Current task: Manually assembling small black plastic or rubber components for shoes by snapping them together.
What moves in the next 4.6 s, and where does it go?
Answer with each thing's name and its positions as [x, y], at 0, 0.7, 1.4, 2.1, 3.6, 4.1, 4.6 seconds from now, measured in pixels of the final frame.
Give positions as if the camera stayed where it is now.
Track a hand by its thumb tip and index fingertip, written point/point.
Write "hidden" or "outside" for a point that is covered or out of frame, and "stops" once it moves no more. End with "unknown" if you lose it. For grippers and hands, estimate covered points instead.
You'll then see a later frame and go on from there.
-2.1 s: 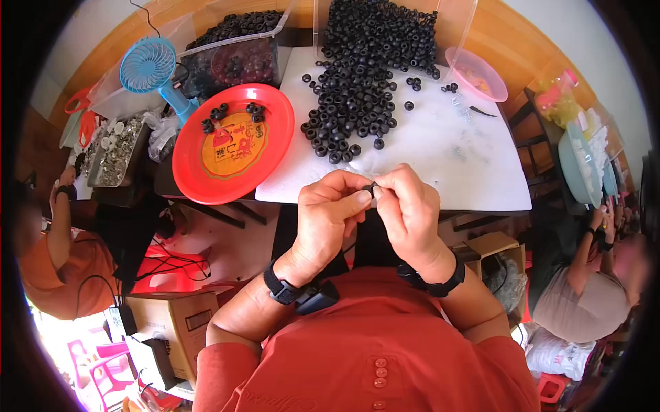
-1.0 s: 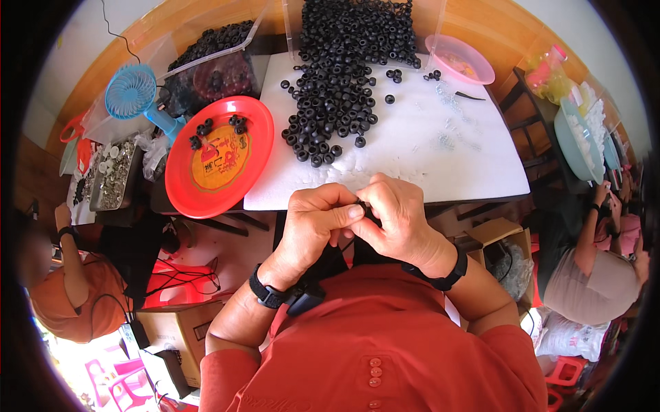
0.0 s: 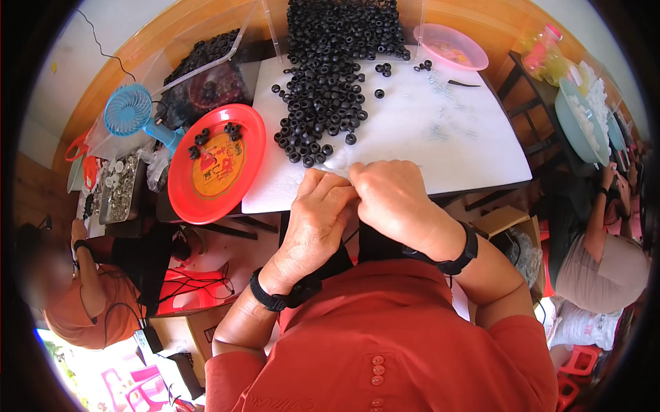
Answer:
black plastic bead: [360, 200] [365, 183] [309, 161] [247, 139] hidden hidden hidden
left hand: [348, 209]/[359, 193] [360, 191]/[363, 179] [355, 195]/[360, 189] [248, 149]/[243, 135] [330, 152]/[370, 98] [295, 167]/[316, 103] [276, 185]/[278, 122]
right hand: [361, 194]/[367, 188] [374, 184]/[375, 182] [376, 181]/[378, 180] [396, 188]/[392, 187] unknown

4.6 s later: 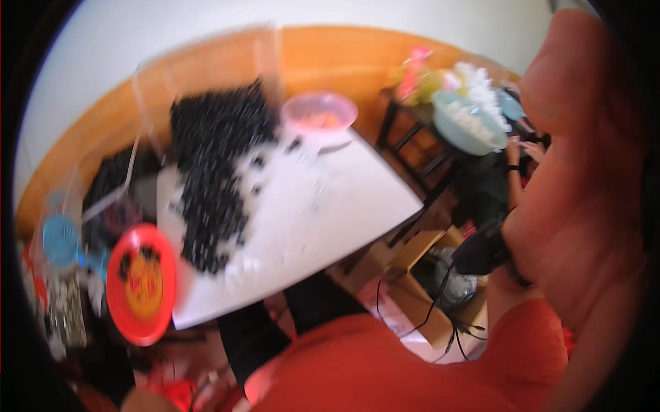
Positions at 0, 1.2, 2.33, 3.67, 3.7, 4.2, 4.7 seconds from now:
black plastic bead: hidden [269, 238] [263, 268] [261, 237] [259, 238] [267, 241] [313, 245]
left hand: [179, 304]/[165, 258] [259, 266]/[256, 248] [258, 272]/[262, 258] [257, 241]/[264, 231] [255, 241]/[262, 231] [264, 245]/[269, 233] [316, 253]/[318, 241]
right hand: [529, 116]/outside [279, 243]/[269, 233] [302, 222]/[298, 220] [236, 212]/[221, 194] [239, 211]/[224, 193] [228, 165]/[224, 153] [232, 202]/[225, 183]

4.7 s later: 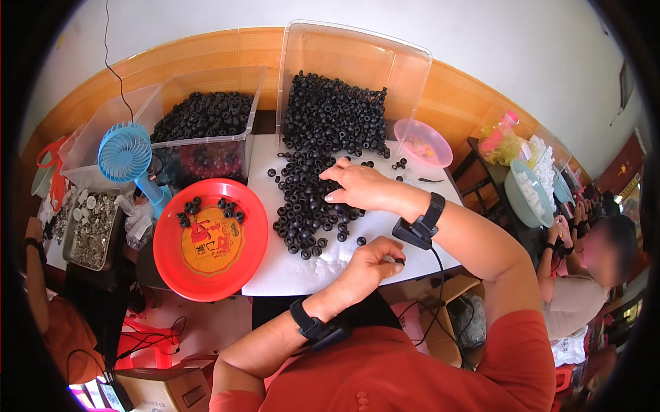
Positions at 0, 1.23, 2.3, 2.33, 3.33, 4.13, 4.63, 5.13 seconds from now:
black plastic bead: [399, 262] [388, 267] [382, 248] [382, 246] [357, 250] [345, 252] [349, 255] [359, 261]
pile of black plastic beads: [315, 180] [322, 183] [324, 171] [324, 171] [345, 179] stops
left hand: [399, 269]/[404, 259] [387, 273]/[393, 262] [382, 255]/[386, 245] [382, 253]/[386, 243] [355, 252]/[361, 245] [345, 257]/[349, 247] [347, 260]/[351, 249] [357, 267]/[361, 255]
right hand: [331, 196]/[327, 176] [365, 86]/[364, 85] [348, 148]/[348, 146] [349, 152]/[348, 150] [389, 232]/[386, 219] [425, 198]/[416, 191] [409, 205]/[398, 196] [391, 207]/[385, 187]

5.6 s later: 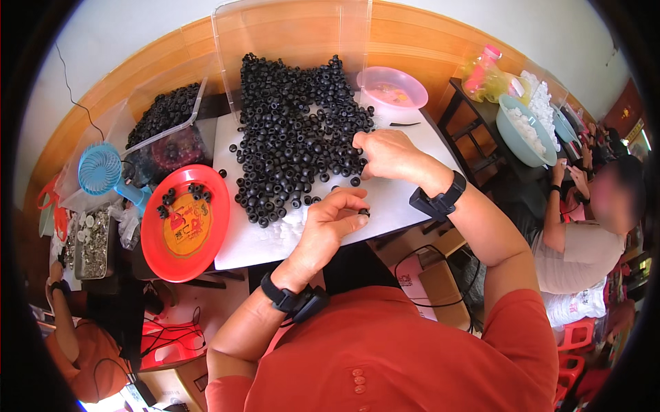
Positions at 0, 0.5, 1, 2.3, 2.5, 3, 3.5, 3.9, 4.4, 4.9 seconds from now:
black plastic bead: [364, 212] [340, 210] [317, 200] [295, 213] [276, 241] [287, 220] [307, 233] [316, 228] [312, 225] [310, 224]
left hand: [361, 223]/[367, 209] [340, 218]/[342, 205] [317, 207]/[319, 195] [289, 215]/[296, 206] [274, 243]/[276, 232] [285, 228]/[286, 214] [309, 243]/[307, 229] [315, 234]/[318, 223] [309, 229]/[314, 217] [305, 228]/[310, 217]
right hand: [369, 177]/[361, 150] [340, 174]/[341, 149] [357, 189]/[353, 176] [336, 191]/[333, 188] [354, 196]/[349, 190] [360, 177]/[358, 172] [354, 179]/[349, 172] [352, 178]/[346, 173] stops

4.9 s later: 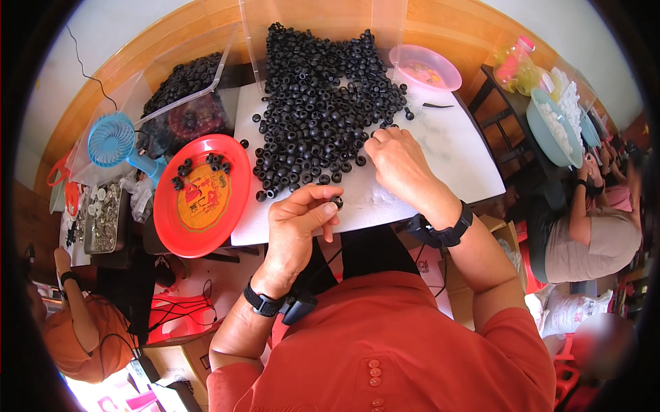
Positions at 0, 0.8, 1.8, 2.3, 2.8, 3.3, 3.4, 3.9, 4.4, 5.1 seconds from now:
black plastic bead: [336, 202] [346, 198] [357, 194] [357, 196] [360, 200] [361, 201] [359, 201] stops
left hand: [331, 205]/[338, 194] [341, 201]/[349, 188] [353, 197]/[357, 188] [354, 200]/[355, 191] [359, 208]/[360, 198] [359, 209]/[362, 198] [358, 208]/[361, 197] stops
right hand: [380, 159]/[376, 155] [392, 182]/[390, 178] [364, 185]/[368, 180] [370, 192]/[371, 187] [378, 199]/[380, 198] [374, 200]/[376, 196] [372, 198]/[375, 195] [374, 198]/[372, 193] [367, 196]/[372, 195] [365, 198]/[376, 197]

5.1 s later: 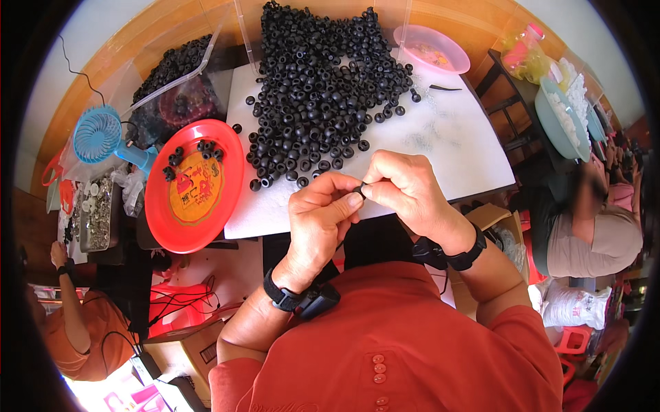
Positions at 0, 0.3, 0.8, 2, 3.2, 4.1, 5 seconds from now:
black plastic bead: [359, 192] [357, 189] hidden [365, 200] hidden [342, 199] [289, 198]
left hand: [357, 193]/[359, 185] [355, 190]/[356, 181] [358, 192]/[360, 184] [355, 196]/[358, 204] [354, 148]/[353, 144] [339, 204]/[345, 194] [285, 207]/[290, 188]
right hand: [369, 187]/[381, 186] [365, 184]/[376, 186] [366, 200]/[373, 193] [362, 207]/[382, 199] [382, 158]/[381, 155] [389, 162]/[390, 157] [374, 165]/[376, 162]

